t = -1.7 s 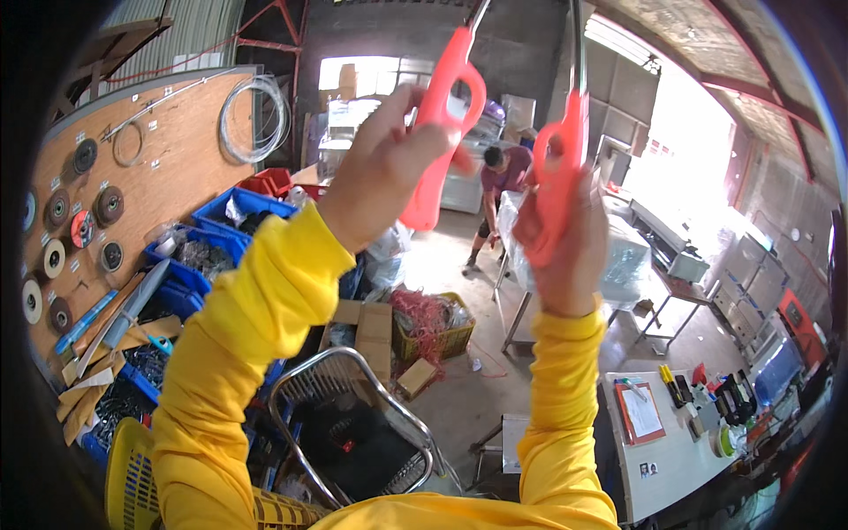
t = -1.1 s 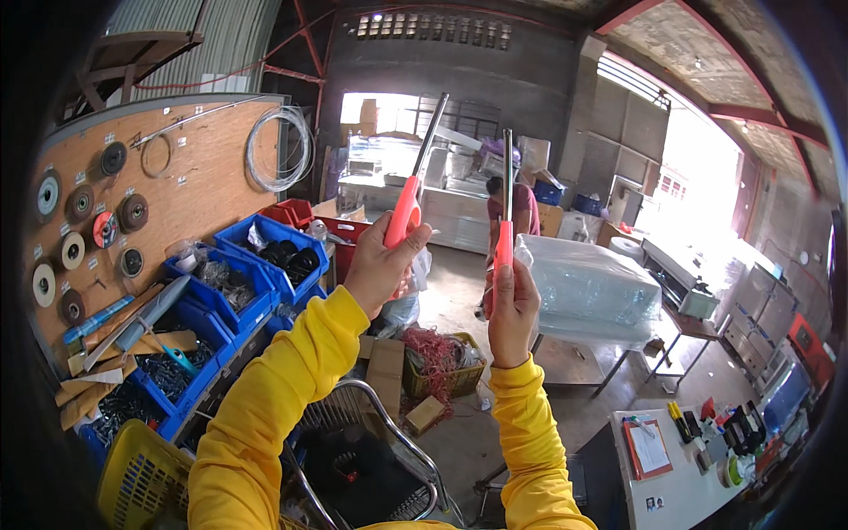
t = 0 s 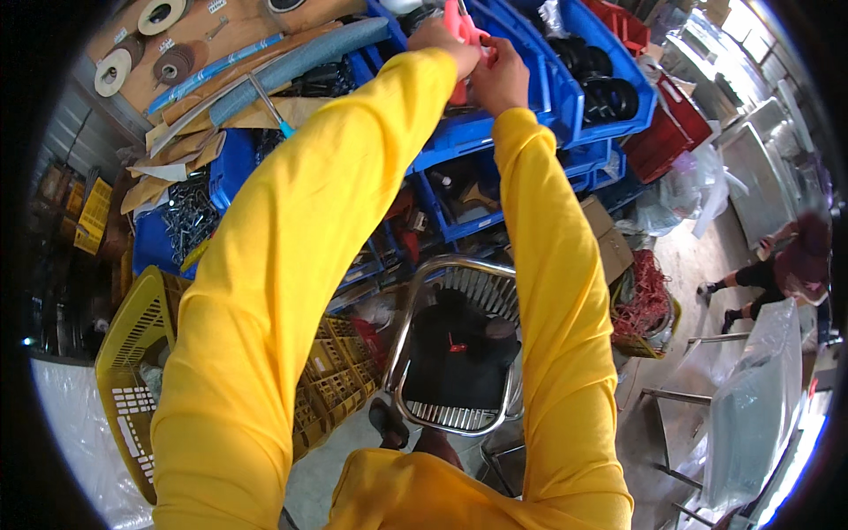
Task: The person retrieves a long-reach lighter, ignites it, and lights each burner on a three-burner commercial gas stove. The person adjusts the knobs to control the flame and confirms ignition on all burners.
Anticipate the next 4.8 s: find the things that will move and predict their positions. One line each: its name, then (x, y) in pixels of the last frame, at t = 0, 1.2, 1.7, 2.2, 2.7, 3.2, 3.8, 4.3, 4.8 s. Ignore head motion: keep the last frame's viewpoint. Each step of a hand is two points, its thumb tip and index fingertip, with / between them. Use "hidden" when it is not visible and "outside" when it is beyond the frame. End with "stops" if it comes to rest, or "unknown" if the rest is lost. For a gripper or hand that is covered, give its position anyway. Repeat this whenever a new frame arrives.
pink long-reach lighter: (452, 20) (425, 103) hidden hidden hidden hidden hidden hidden hidden
pink long-reach lighter: (470, 37) (473, 78) stops
left hand: (477, 52)/(451, 31) (112, 372)/(102, 341) unknown
right hand: (473, 54)/(484, 43) (472, 444)/(473, 439) (364, 480)/(373, 474) outside outside outside outside outside outside

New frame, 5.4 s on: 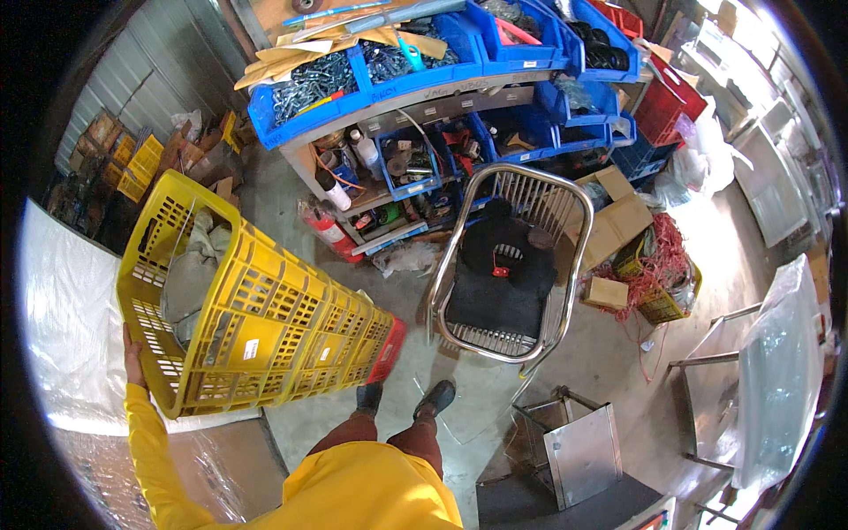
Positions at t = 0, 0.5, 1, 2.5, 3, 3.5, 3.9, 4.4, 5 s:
left hand: (136, 342)/(129, 321) (197, 276)/(194, 257) (240, 287)/(224, 254) outside/(415, 524) outside outside outside outside unknown

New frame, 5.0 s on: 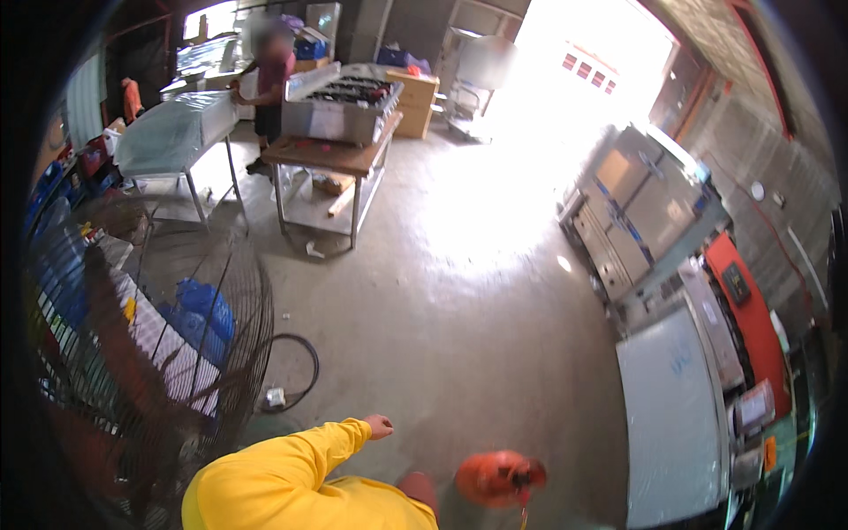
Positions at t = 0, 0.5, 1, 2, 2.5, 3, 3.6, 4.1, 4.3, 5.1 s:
red long-reach lighter: hidden hidden hidden (307, 89) (416, 26) (366, 45) (254, 101) (202, 172) (174, 175) (99, 201)
left hand: (391, 431)/(388, 427) (335, 330)/(334, 335) (290, 302)/(290, 309) (326, 234)/(327, 241) (306, 227)/(310, 234) (311, 181)/(311, 187) (265, 99)/(257, 93) (205, 165)/(194, 175) (180, 169)/(171, 175) (103, 195)/(99, 199)
right hand: (432, 524)/(438, 526) (480, 350)/(489, 353) (345, 191)/(346, 185) (310, 85)/(302, 87) (423, 25)/(415, 18) (371, 40)/(363, 39) (251, 104)/(248, 107) (201, 169)/(198, 178) (176, 174)/(174, 180) (110, 186)/(110, 190)

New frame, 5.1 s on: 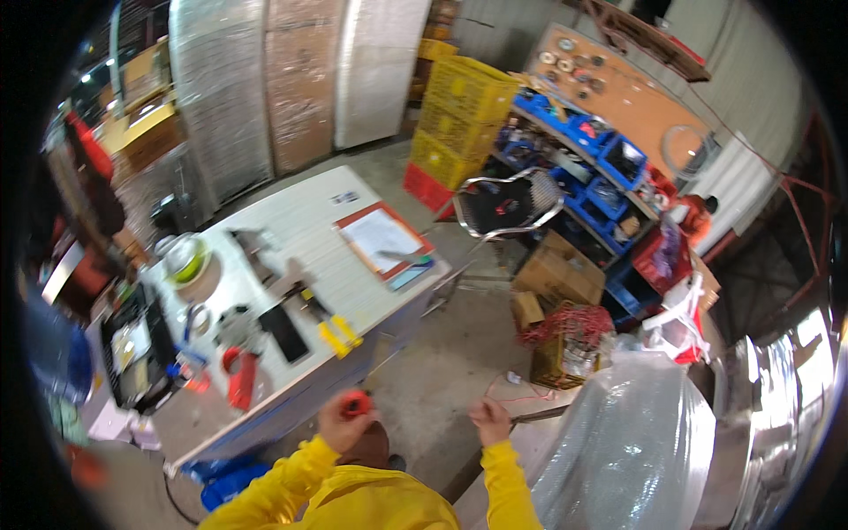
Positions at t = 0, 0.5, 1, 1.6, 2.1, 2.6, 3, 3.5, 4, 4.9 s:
red long-reach lighter: (354, 405) (438, 305) (496, 225) (483, 174) (506, 159) (513, 157) (520, 150) (539, 214) (521, 217) (408, 248)
yellow butane refill can: hidden hidden hidden (527, 90) (512, 98) (536, 95) (550, 142) (564, 194) (536, 193) (494, 204)
small red can cap: hidden hidden hidden (533, 94) (536, 98) (540, 101) (528, 145) (536, 204) (517, 208) (406, 238)
left hand: (374, 416)/(368, 401) (435, 297)/(442, 303) (492, 217)/(496, 223) (477, 165)/(476, 172) (504, 155)/(508, 163) (511, 152)/(508, 156) (529, 148)/(519, 148) (539, 200)/(533, 210) (518, 204)/(513, 213) (412, 240)/(403, 256)
right hand: (478, 407)/(477, 402) (463, 345)/(462, 344) (554, 258)/(552, 260) (525, 141)/(525, 144) (513, 106)/(514, 107) (535, 105)/(536, 102) (533, 150)/(520, 144) (541, 208)/(522, 209) (530, 222)/(504, 216) (488, 231)/(476, 227)

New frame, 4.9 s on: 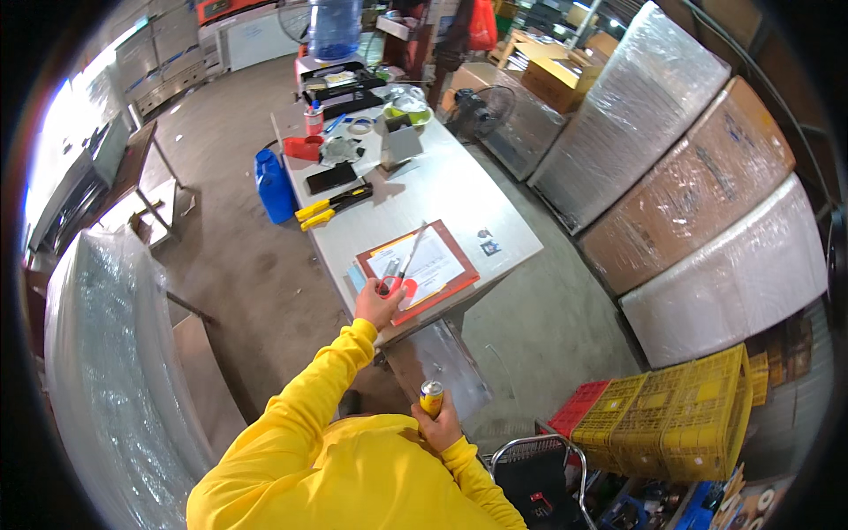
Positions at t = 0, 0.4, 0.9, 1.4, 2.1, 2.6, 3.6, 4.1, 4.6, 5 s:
red long-reach lighter: (392, 286) (318, 309) (291, 319) (309, 371) (328, 399) (328, 398) (162, 302) (251, 334) (283, 354) (328, 404)
yellow butane refill can: (431, 400) (342, 374) (322, 387) (321, 410) (324, 421) (327, 421) (313, 417) (288, 409) (307, 404) (333, 423)
left hand: (400, 289)/(385, 282) (304, 284)/(315, 290) (272, 298)/(283, 302) (287, 355)/(304, 351) (308, 390)/(323, 385) (310, 388)/(325, 384) (110, 294)/(167, 250) (211, 318)/(240, 302) (251, 349)/(277, 338) (306, 402)/(325, 393)
right hand: (414, 408)/(427, 395) (358, 390)/(364, 346) (343, 398)/(345, 355) (338, 418)/(348, 406) (345, 430)/(358, 425) (346, 431)/(359, 424) (333, 413)/(325, 371) (315, 411)/(308, 365) (323, 406)/(329, 380) (338, 423)/(355, 425)

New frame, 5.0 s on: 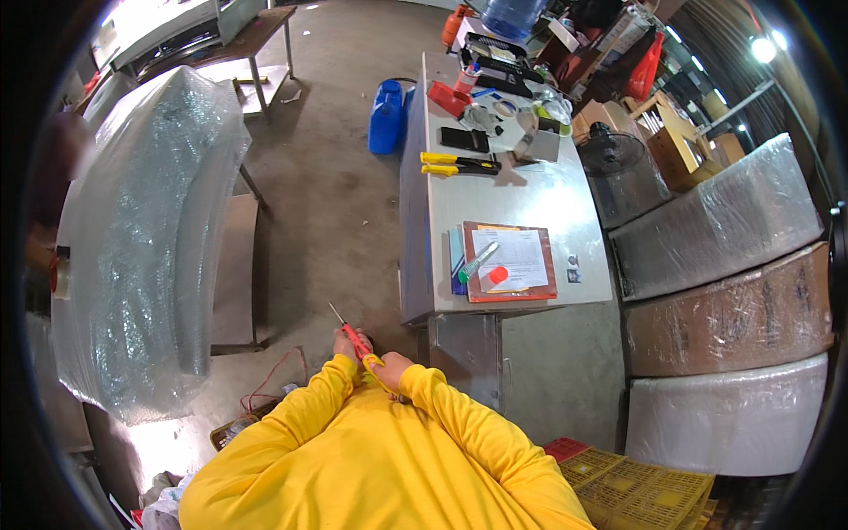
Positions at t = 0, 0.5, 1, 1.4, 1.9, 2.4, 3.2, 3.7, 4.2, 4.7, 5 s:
red long-reach lighter: (355, 341) (363, 301) (370, 231) (376, 231) (390, 273) (386, 270) (473, 355) (498, 472) (533, 513) (542, 526) (536, 481)
yellow butane refill can: (374, 364) (389, 351) (458, 284) (463, 266) (431, 257) (424, 256) (508, 373) outside hidden hidden hidden
small red can cap: (497, 274) (497, 274) (497, 274) (497, 274) (497, 274) (503, 274) (552, 393) outside hidden hidden hidden
left hand: (334, 328)/(357, 329) (341, 278)/(367, 288) (351, 192)/(386, 217) (386, 213)/(393, 223) (395, 258)/(411, 258) (391, 252)/(410, 253) (487, 347)/(490, 363) (528, 464)/(520, 468) (556, 508)/(547, 507) (560, 520)/(557, 511) (548, 464)/(553, 465)
right hand: (369, 365)/(382, 374) (387, 356)/(395, 343) (448, 294)/(462, 275) (455, 275)/(472, 253) (426, 270)/(440, 243) (493, 273)/(512, 264) (525, 379)/(568, 381) outside outside outside (523, 519)/(538, 494)

